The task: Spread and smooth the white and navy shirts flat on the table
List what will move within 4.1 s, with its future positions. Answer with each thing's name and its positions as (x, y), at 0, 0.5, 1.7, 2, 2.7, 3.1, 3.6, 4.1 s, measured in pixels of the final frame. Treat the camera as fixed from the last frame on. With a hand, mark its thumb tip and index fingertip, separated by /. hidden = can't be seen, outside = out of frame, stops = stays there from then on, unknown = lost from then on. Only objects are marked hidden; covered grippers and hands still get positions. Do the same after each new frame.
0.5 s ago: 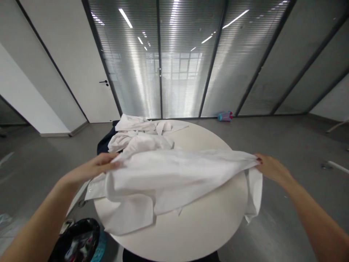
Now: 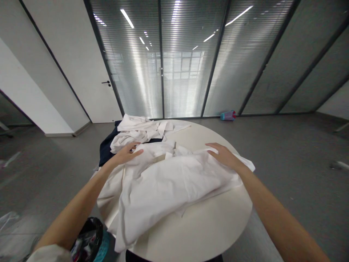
white button-up shirt: (172, 182) (165, 174) (179, 169) (176, 166) (174, 163) (174, 162) (181, 181) (193, 223)
left hand: (143, 150)/(141, 147) (99, 140)/(86, 134) (173, 141)/(172, 137) (173, 136)/(172, 134) (155, 223)/(157, 221) (148, 197)/(155, 187) (137, 198)/(140, 195) outside
right hand: (209, 150)/(204, 145) (201, 145)/(204, 150) (205, 138)/(208, 139) (199, 137)/(201, 136) (198, 205)/(189, 196) (186, 191)/(182, 189) (275, 185)/(268, 182) outside

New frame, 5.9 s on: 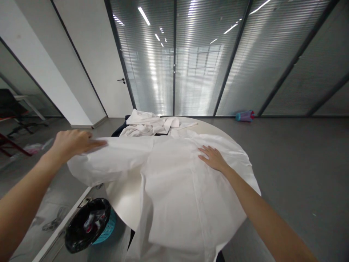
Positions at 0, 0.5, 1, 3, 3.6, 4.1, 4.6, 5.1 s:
white button-up shirt: (183, 186) (182, 187) hidden (164, 216) stops
pinkish-white button-up shirt: (145, 124) (145, 124) (145, 124) (145, 124) (145, 124) (145, 124) (147, 124) (165, 138)
left hand: (105, 146)/(87, 146) (92, 160)/(87, 166) unknown
right hand: (199, 156)/(199, 150) (198, 156)/(198, 149) (198, 157)/(198, 150) (246, 149)/(244, 146) (239, 163)/(240, 156) (216, 164)/(218, 155) (211, 165)/(212, 157) (210, 161)/(207, 158)

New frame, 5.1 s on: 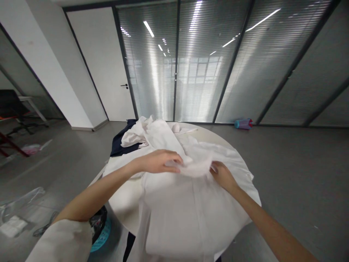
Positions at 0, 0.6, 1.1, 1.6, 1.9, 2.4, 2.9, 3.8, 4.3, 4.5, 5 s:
pinkish-white button-up shirt: (166, 142) (158, 144) (157, 148) (169, 156) (173, 155) (177, 155) (192, 162) (193, 179) (192, 182) (190, 182) (188, 180)
right hand: (209, 166)/(206, 163) (175, 149)/(178, 142) (174, 138)/(176, 130) (202, 147)/(198, 146) (205, 163)/(203, 162) (178, 142)/(181, 137) (218, 150)/(222, 145) unknown

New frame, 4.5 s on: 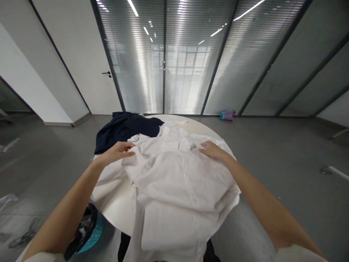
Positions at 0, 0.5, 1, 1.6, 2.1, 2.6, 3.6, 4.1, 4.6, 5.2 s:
pinkish-white button-up shirt: (183, 175) (181, 173) (181, 169) (183, 176) (181, 175) (172, 164) (177, 164) (180, 161) (170, 161) (170, 160)
left hand: (137, 154)/(137, 152) (135, 154)/(129, 156) (119, 160)/(116, 158) (162, 154)/(156, 151) (165, 147)/(160, 150) (159, 140)/(158, 137) (158, 198)/(163, 194) (167, 185)/(173, 183) (40, 230)/(52, 233) (132, 191)/(134, 186)
right hand: (201, 152)/(199, 147) (200, 143)/(201, 144) (216, 143)/(215, 141) (194, 148)/(198, 148) (196, 137)/(197, 136) unknown

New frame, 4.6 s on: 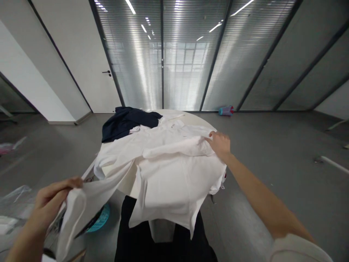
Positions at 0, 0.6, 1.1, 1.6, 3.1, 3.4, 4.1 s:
pinkish-white button-up shirt: (166, 142) (168, 144) (169, 141) (171, 141) hidden (177, 149) (177, 149)
left hand: (74, 182)/(81, 187) (137, 165)/(138, 163) (98, 170)/(97, 171) (98, 174)/(97, 176) (171, 128)/(169, 123) (168, 131)/(165, 126) (166, 126)/(166, 126)
right hand: (207, 138)/(210, 138) (198, 157)/(201, 154) (172, 153)/(174, 154) (136, 152)/(134, 152) unknown

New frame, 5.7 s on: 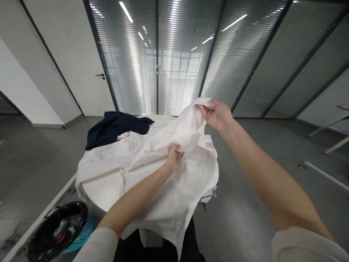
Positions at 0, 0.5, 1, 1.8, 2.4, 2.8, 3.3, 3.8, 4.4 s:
pinkish-white button-up shirt: (177, 142) (170, 141) (168, 184) (167, 196) (167, 189) (163, 184) (166, 175) (169, 169) (168, 173)
left hand: (180, 147)/(178, 145) (144, 137)/(137, 130) (120, 219)/(118, 205) (99, 256)/(82, 227) (108, 258)/(103, 259) (144, 150)/(143, 148) (151, 141)/(150, 140) (153, 128)/(153, 129) (165, 146)/(164, 137)

